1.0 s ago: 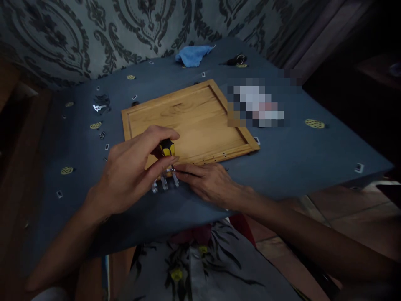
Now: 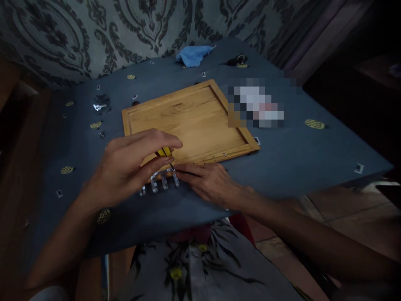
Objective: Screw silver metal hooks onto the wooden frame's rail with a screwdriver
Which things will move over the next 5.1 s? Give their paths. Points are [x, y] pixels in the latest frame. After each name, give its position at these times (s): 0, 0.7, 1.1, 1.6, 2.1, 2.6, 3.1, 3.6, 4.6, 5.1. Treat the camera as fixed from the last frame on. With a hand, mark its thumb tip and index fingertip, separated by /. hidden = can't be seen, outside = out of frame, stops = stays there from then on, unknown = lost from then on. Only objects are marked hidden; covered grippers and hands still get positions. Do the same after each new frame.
yellow and black screwdriver: [165, 153] [161, 149] [165, 151] [166, 151] [165, 151] [168, 153] [156, 146] [163, 150] [167, 151] [149, 141]
left hand: [172, 157]/[182, 146] [168, 151]/[174, 137] [171, 154]/[180, 139] [171, 153]/[179, 135] [170, 156]/[177, 138] [170, 158]/[184, 141] [162, 148]/[167, 127] [168, 154]/[174, 135] [172, 155]/[185, 137] [159, 144]/[162, 124]

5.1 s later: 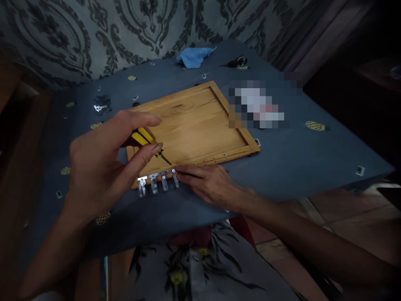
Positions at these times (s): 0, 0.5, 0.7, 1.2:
yellow and black screwdriver: [149, 142] [159, 148] [158, 148] [145, 138]
left hand: [160, 146]/[162, 126] [166, 152]/[175, 136] [166, 150]/[173, 134] [152, 137]/[143, 133]
right hand: [189, 180]/[173, 177] [191, 179]/[175, 175] [192, 179]/[176, 174] [201, 173]/[186, 172]

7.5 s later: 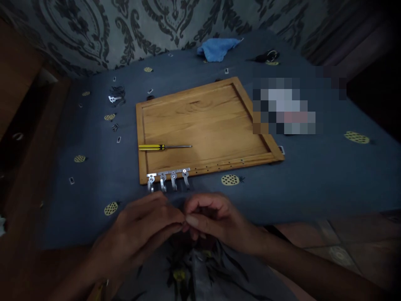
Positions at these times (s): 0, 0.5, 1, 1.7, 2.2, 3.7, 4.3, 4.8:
small metal screw: [185, 220] [177, 198] [186, 170] [187, 172] [188, 172] hidden hidden hidden
left hand: [178, 224]/[184, 226] [170, 201]/[175, 199] [186, 168]/[186, 171] [186, 170]/[189, 173] [186, 170]/[189, 173] [186, 170]/[182, 175] [188, 173]/[178, 175] [188, 172]/[178, 174]
right hand: [184, 221]/[189, 226] [196, 192]/[194, 203] [209, 171]/[204, 174] stops

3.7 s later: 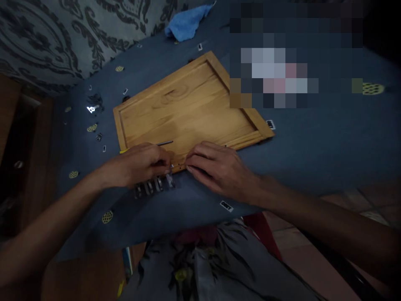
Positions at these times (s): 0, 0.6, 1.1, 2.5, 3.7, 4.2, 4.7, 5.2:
yellow and black screwdriver: [149, 145] [149, 145] [149, 145] [136, 147] [132, 167] [134, 167] [137, 166] [133, 166]
left hand: [168, 168]/[165, 174] [169, 171]/[161, 175] [166, 171]/[159, 174] [127, 151]/[126, 144] [127, 170]/[108, 152] unknown
right hand: [189, 166]/[186, 169] [188, 166]/[186, 170] [188, 166]/[186, 169] [183, 182]/[167, 179] stops

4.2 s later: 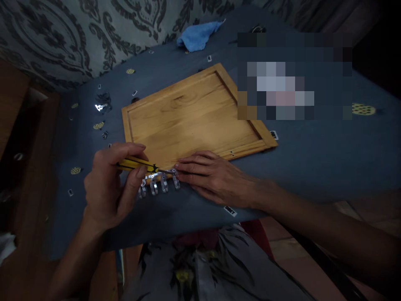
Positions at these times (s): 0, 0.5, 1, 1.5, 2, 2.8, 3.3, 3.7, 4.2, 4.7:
yellow and black screwdriver: [145, 166] [148, 166] [147, 165] [166, 178] [159, 169] [151, 156] [156, 160] [152, 165] [147, 161] [154, 162]
right hand: [190, 185]/[175, 179] [192, 185]/[176, 179] [192, 184]/[176, 178] [192, 185]/[177, 179] [193, 185]/[177, 178] [185, 169]/[168, 159] [145, 174]/[130, 159] [148, 168]/[140, 152] [143, 160]/[133, 151] [148, 169]/[138, 161]

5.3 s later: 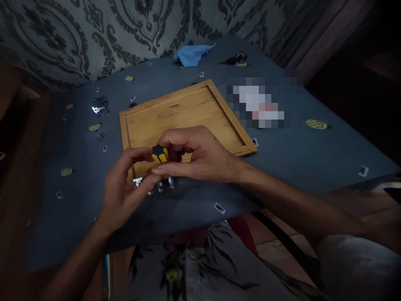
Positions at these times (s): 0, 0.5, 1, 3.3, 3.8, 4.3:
yellow and black screwdriver: [161, 156] [180, 157] [176, 164] hidden [156, 159] [156, 159]
left hand: [161, 174]/[157, 156] [160, 163]/[168, 157] [171, 173]/[182, 148] unknown
right hand: [149, 173]/[168, 164] [165, 178]/[171, 171] [162, 177]/[167, 173] [186, 191]/[171, 181] stops

